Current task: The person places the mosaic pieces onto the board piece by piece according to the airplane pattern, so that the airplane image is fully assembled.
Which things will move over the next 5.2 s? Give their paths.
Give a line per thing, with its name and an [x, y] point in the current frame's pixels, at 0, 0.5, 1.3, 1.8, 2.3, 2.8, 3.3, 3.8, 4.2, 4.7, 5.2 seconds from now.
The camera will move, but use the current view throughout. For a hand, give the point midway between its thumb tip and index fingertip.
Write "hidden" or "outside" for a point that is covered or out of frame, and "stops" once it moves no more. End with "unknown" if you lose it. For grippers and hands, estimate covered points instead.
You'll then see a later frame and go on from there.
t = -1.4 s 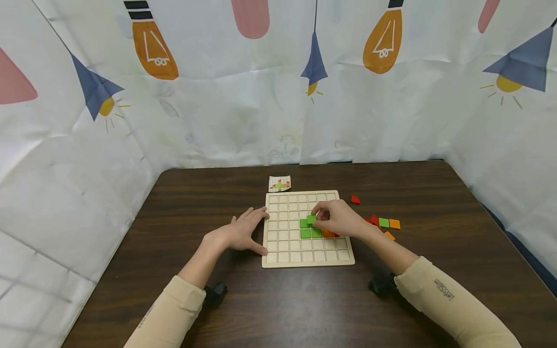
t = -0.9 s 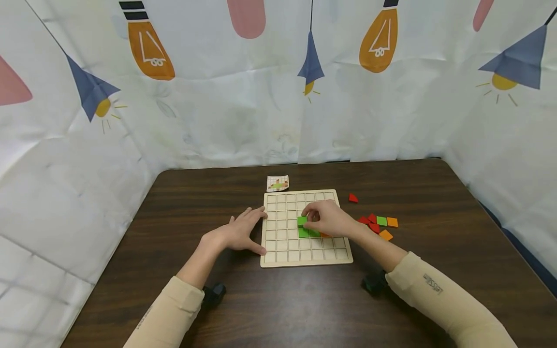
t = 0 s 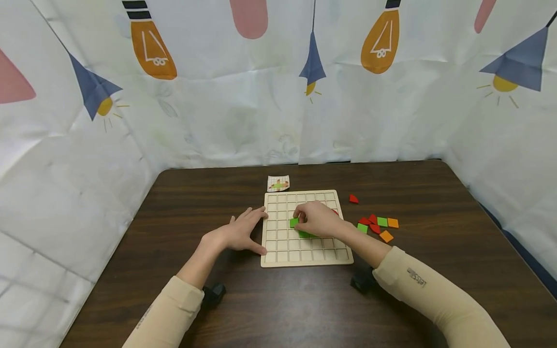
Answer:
green square tile: [382, 221] [382, 221] [382, 221] hidden hidden hidden [381, 221] [380, 214] [380, 214] [380, 212] [370, 209]
right hand: [286, 226] [285, 227] [306, 224] [323, 220] [342, 217] [364, 217] [375, 220] [375, 216] [377, 217] [376, 215] [366, 213]

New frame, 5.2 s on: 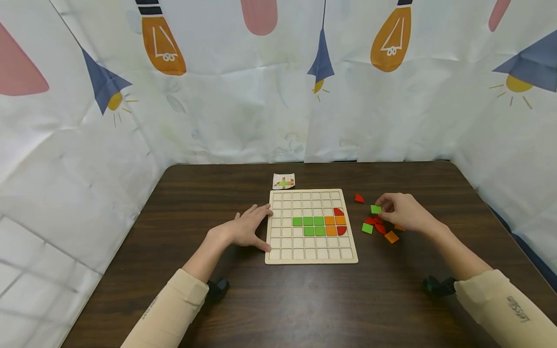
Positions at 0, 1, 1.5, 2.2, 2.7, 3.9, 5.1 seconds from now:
green square tile: [376, 209] [344, 213] [330, 217] [311, 224] [301, 227] [297, 231] [297, 231]
right hand: [372, 213] [339, 216] [326, 221] [306, 228] [295, 231] [305, 229] [351, 222]

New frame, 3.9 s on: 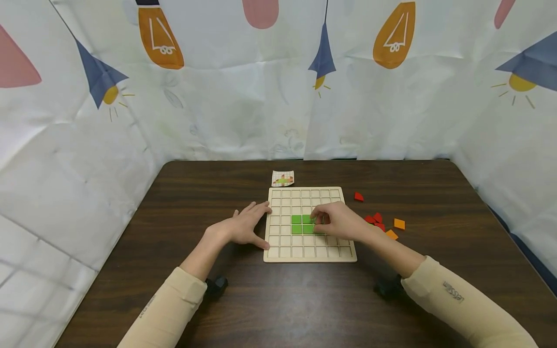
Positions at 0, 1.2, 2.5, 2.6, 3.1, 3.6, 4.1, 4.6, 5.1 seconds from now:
right hand: [305, 228] [351, 221] [359, 228] stops

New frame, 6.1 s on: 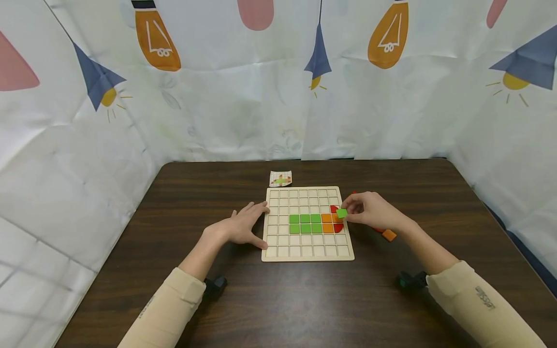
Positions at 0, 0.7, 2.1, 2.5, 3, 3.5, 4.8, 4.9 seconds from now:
green square tile: [342, 213] [317, 216] [286, 224] [284, 227] stops
right hand: [338, 216] [311, 219] [279, 228] [276, 231] [275, 233] [279, 232] [326, 210] [331, 207]

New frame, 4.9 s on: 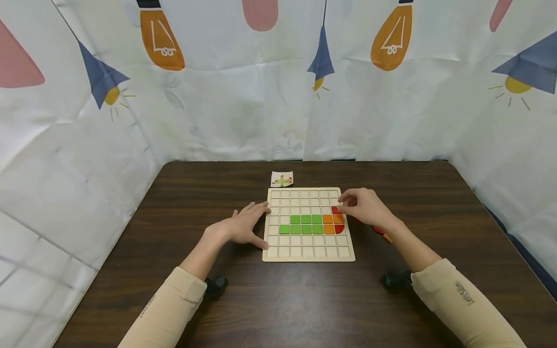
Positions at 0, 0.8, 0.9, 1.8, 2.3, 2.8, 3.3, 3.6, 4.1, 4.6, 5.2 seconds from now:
red quarter-circle tile: hidden [356, 195] [356, 195] [355, 196] [353, 196] [349, 196] [337, 199] [330, 202] [318, 206] [306, 212] [291, 216]
right hand: [332, 208] [351, 197] [351, 197] [349, 197] [349, 199] [343, 199] [331, 201] [325, 203] [312, 209] [299, 214] [284, 219]

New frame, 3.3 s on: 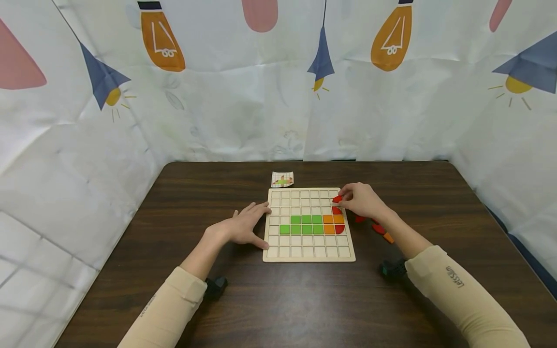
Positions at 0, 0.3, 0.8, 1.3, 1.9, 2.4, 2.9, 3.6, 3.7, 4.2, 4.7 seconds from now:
red quarter-circle tile: [337, 199] [330, 202] [318, 206] [306, 212] [291, 216] [286, 218] stops
right hand: [332, 202] [325, 204] [312, 209] [299, 214] [284, 220] [278, 221] [279, 222] [283, 222] [286, 222] [306, 221] [328, 219]

